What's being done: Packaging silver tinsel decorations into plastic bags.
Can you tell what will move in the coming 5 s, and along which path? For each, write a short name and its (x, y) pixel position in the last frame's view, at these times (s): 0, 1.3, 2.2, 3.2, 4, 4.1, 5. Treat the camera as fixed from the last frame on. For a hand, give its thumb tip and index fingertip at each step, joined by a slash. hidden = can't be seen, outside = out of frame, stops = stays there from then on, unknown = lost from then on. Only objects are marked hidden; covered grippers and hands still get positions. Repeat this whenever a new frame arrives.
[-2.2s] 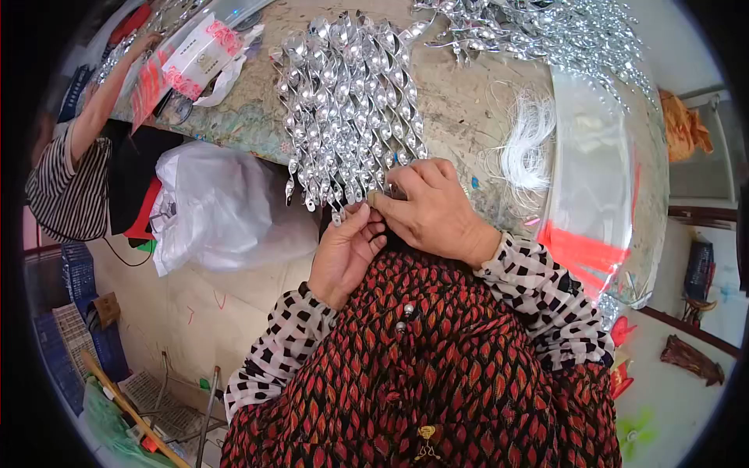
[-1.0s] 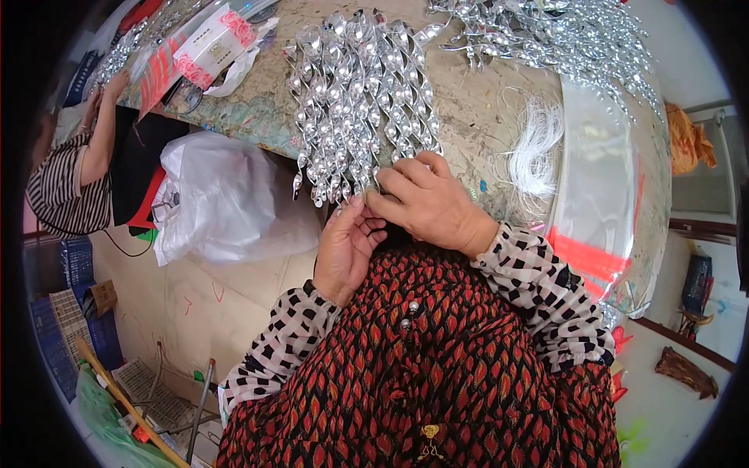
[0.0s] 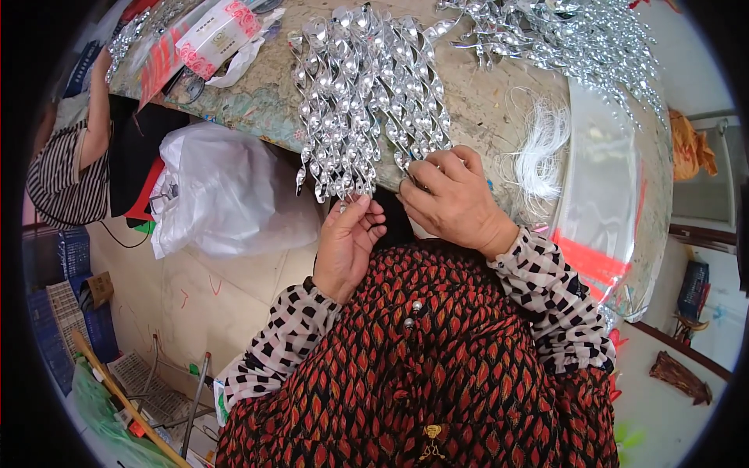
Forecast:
right hand: (415, 200)/(409, 188) (385, 164)/(392, 154) (399, 194)/(408, 184) (455, 197)/(464, 173) (461, 190)/(469, 166) (460, 189)/(468, 165) (458, 195)/(466, 177)

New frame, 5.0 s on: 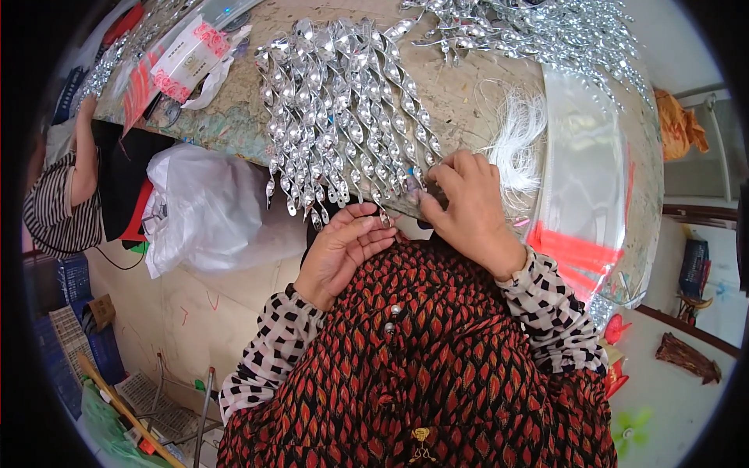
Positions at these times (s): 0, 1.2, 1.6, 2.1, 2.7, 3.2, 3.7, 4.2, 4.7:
right hand: (430, 196)/(436, 178) (409, 198)/(420, 180) (425, 188)/(430, 181) (416, 187)/(424, 170) (413, 190)/(424, 170) (401, 193)/(406, 179) (389, 215)/(395, 208) (386, 191)/(393, 186) (390, 190)/(393, 179)

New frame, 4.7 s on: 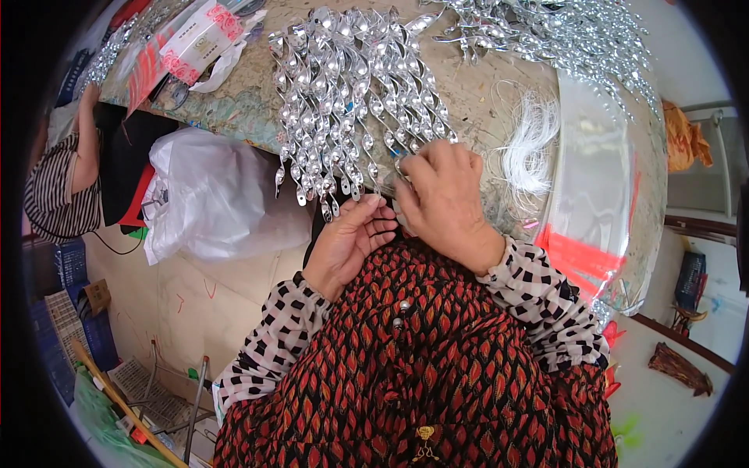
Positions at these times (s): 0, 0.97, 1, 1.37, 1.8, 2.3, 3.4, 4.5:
left hand: (372, 200)/(380, 202) (358, 194)/(369, 197) (359, 194)/(369, 197) (360, 198)/(368, 198) (361, 200)/(364, 198) (355, 198)/(359, 196) (346, 195)/(353, 192) (346, 195)/(353, 193)
right hand: (405, 185)/(409, 173) (370, 181)/(364, 165) (364, 181)/(356, 165) (365, 178)/(351, 162) (433, 170)/(415, 156) (389, 203)/(374, 182) (390, 201)/(382, 184) (372, 184)/(366, 173)

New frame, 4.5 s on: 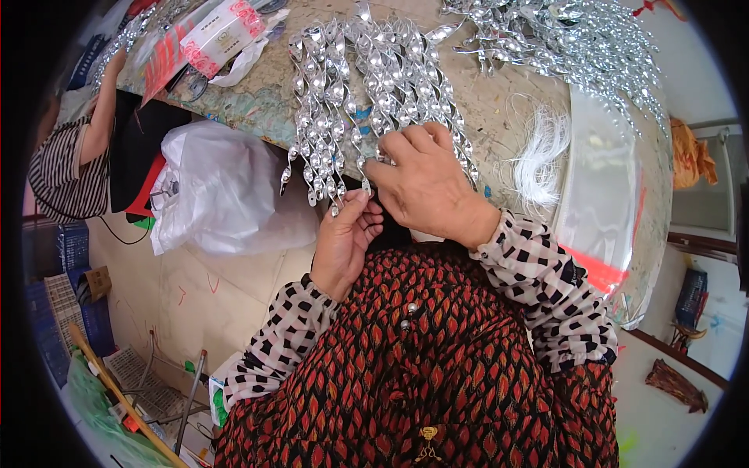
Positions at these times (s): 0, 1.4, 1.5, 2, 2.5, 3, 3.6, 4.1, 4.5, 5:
left hand: (360, 195)/(366, 194) (318, 193)/(336, 192) (316, 193)/(335, 192) (312, 192)/(331, 192) (322, 190)/(337, 186) (322, 194)/(331, 192) (313, 190)/(332, 188) (316, 190)/(335, 191) (310, 190)/(331, 189) (317, 191)/(336, 193)
right hand: (387, 185)/(381, 175) (388, 185)/(381, 172) (386, 184)/(382, 172) (355, 169)/(346, 163) (376, 173)/(371, 163) (358, 174)/(349, 165) (371, 182)/(366, 176) (342, 183)/(336, 180) (359, 179)/(354, 174) (354, 189)/(335, 183)

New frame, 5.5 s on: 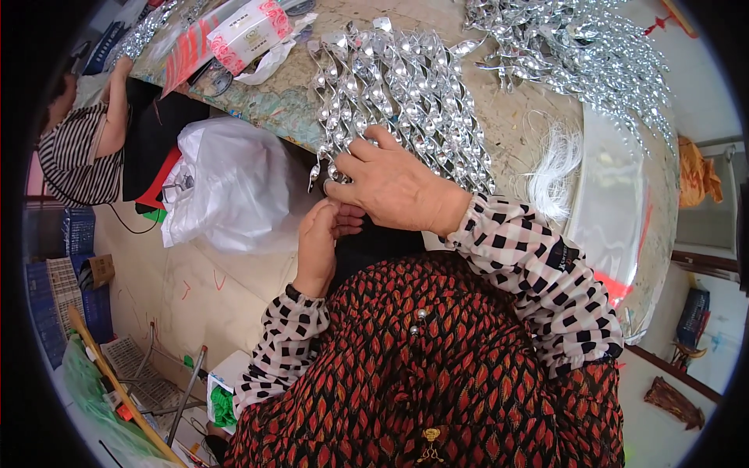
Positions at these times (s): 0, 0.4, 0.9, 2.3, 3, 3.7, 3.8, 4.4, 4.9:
bunch of silver twisted tinsel strips: (398, 111) (402, 109) (404, 106) (373, 116) (352, 121) (347, 119) (349, 119) (357, 109) (356, 70)
single silver twisted tinsel strip: hidden hidden hidden hidden (476, 99) (472, 80) stops
left hand: (330, 201)/(350, 203) (325, 174)/(313, 167) (317, 151)/(315, 145) (326, 151)/(319, 138) (325, 155)/(296, 136) (293, 107)/(275, 107) (305, 89)/(283, 99) (354, 66)/(348, 63) (369, 40)/(352, 13)
right hand: (361, 197)/(341, 190) (364, 191)/(347, 185) (368, 190)/(353, 184) (421, 106)/(432, 100) (452, 88)/(457, 78) (413, 97)/(441, 92) (394, 89)/(429, 87) (345, 90)/(346, 70) (340, 87)/(381, 12)

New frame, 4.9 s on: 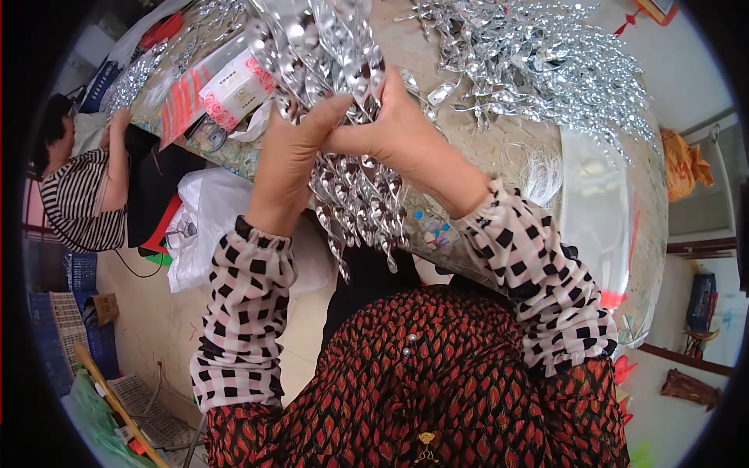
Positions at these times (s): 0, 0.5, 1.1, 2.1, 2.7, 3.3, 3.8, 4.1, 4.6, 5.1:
bunch of silver twisted tinsel strips: (337, 123) (329, 78) (297, 71) (309, 76) (303, 90) (312, 84) (303, 94) (369, 199) (372, 233) (374, 231)
left hand: (344, 97)/(330, 72) (347, 142)/(319, 80) (296, 135)/(289, 88) (328, 144)/(310, 104) (309, 148)/(310, 114) (319, 141)/(324, 110) (287, 133)/(328, 99) (329, 150)/(387, 167) (347, 189)/(397, 203) (349, 192)/(395, 206)
right hand: (324, 139)/(355, 68) (325, 162)/(366, 51) (320, 163)/(363, 54) (340, 169)/(361, 50) (336, 181)/(339, 95) (341, 178)/(351, 92) (340, 188)/(347, 89) (357, 216)/(354, 186) (363, 247)/(389, 205) (359, 258)/(377, 203)

